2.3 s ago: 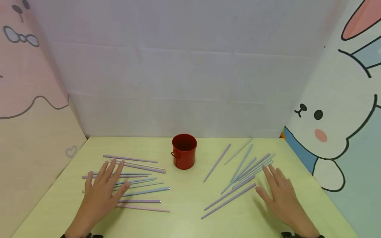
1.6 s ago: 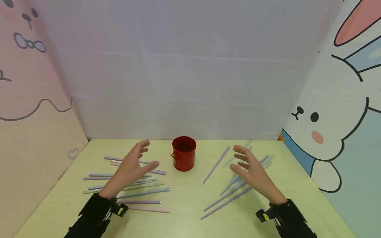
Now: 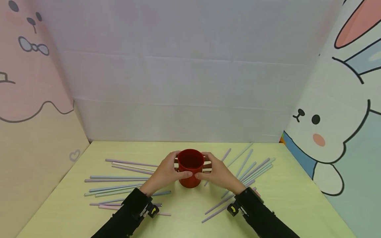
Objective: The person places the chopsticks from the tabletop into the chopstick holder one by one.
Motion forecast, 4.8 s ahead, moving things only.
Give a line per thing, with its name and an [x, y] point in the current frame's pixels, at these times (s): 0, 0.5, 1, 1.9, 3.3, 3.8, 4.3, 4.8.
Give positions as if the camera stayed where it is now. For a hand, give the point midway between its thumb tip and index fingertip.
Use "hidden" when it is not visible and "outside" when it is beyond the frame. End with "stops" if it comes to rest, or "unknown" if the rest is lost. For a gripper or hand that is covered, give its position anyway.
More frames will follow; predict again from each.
small red bucket holder: [190, 168] [191, 176] stops
purple chopstick: [227, 206] [227, 206] [227, 206] [227, 206] [229, 206] [214, 197] [193, 191] [185, 193]
left hand: [188, 163] [189, 171] [189, 173] [189, 173] [181, 189] [193, 190] [202, 196] [199, 194]
right hand: [196, 165] [197, 173] [197, 175] [239, 176] [248, 197] [241, 194] [216, 190] [208, 192]

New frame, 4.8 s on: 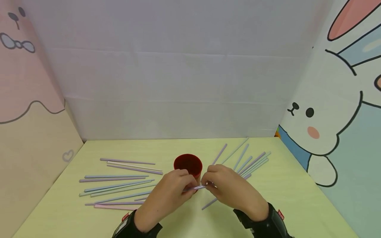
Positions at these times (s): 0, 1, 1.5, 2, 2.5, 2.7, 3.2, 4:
purple chopstick: [181, 190] [175, 156] [184, 134] [187, 144] [186, 152] [186, 153] [185, 155] [188, 156]
left hand: [196, 191] [180, 148] [184, 126] [186, 135] [186, 142] [186, 143] [185, 146] [182, 146]
right hand: [204, 188] [194, 165] [189, 167] stops

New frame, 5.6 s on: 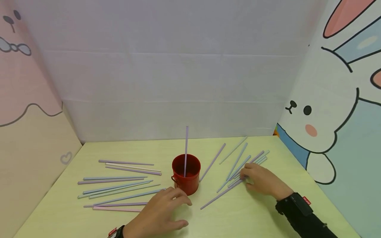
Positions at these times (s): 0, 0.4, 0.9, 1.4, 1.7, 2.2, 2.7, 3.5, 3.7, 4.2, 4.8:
purple chopstick: [226, 192] [227, 197] [218, 198] [200, 189] [188, 184] [176, 181] [178, 179] [172, 160] [168, 161] [171, 156] [178, 137]
left hand: [188, 214] [185, 211] [181, 202] [183, 187] [188, 183] [188, 182] [185, 179] [175, 158] [171, 155] [172, 149] [178, 128]
right hand: [243, 181] [242, 185] [237, 188] [222, 185] [212, 182] [198, 180] [196, 175] [191, 161] [189, 164] [185, 170] [184, 169]

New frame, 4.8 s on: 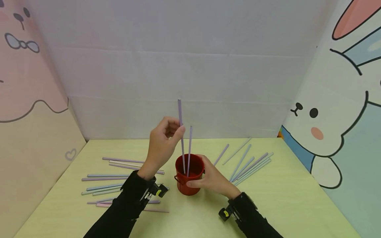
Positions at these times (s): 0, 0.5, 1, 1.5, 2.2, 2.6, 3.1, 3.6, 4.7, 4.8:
purple chopstick: [182, 137] [184, 145] [184, 151] [184, 154] [189, 155] stops
pale blue-green chopstick: [251, 174] [251, 174] [251, 174] [251, 174] [251, 174] [251, 174] [251, 174] [251, 174] [245, 184] [239, 187]
left hand: [182, 128] [185, 137] [184, 143] [185, 147] [183, 147] [178, 154] [176, 187] [183, 206] [183, 203] [183, 202]
right hand: [188, 169] [188, 169] [187, 169] [187, 169] [188, 169] [203, 166] [245, 167] [260, 171] [257, 179] [254, 181]

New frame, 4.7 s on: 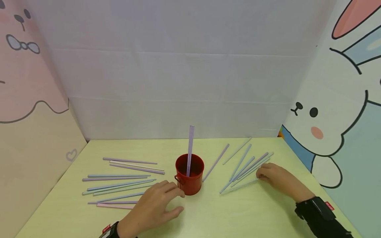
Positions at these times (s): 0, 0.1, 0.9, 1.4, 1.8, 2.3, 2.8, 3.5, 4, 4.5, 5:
pale blue-green chopstick: [245, 184] [238, 187] [191, 188] [182, 183] [181, 184] [184, 170] [178, 147] [182, 131] [183, 141] [185, 148] [185, 153]
left hand: [183, 203] [183, 202] [195, 186] [194, 185] [194, 185] [185, 172] [177, 147] [182, 128] [183, 137] [185, 143] [185, 148]
right hand: [257, 179] [254, 181] [213, 187] [200, 183] [200, 184] [209, 165] [196, 164] [189, 169] stops

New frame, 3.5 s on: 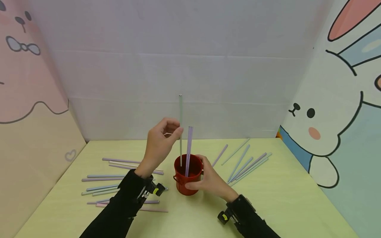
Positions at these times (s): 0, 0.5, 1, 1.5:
pale blue-green chopstick: [181, 131] [182, 141] [184, 148] [184, 153]
left hand: [181, 128] [182, 137] [183, 144] [184, 149]

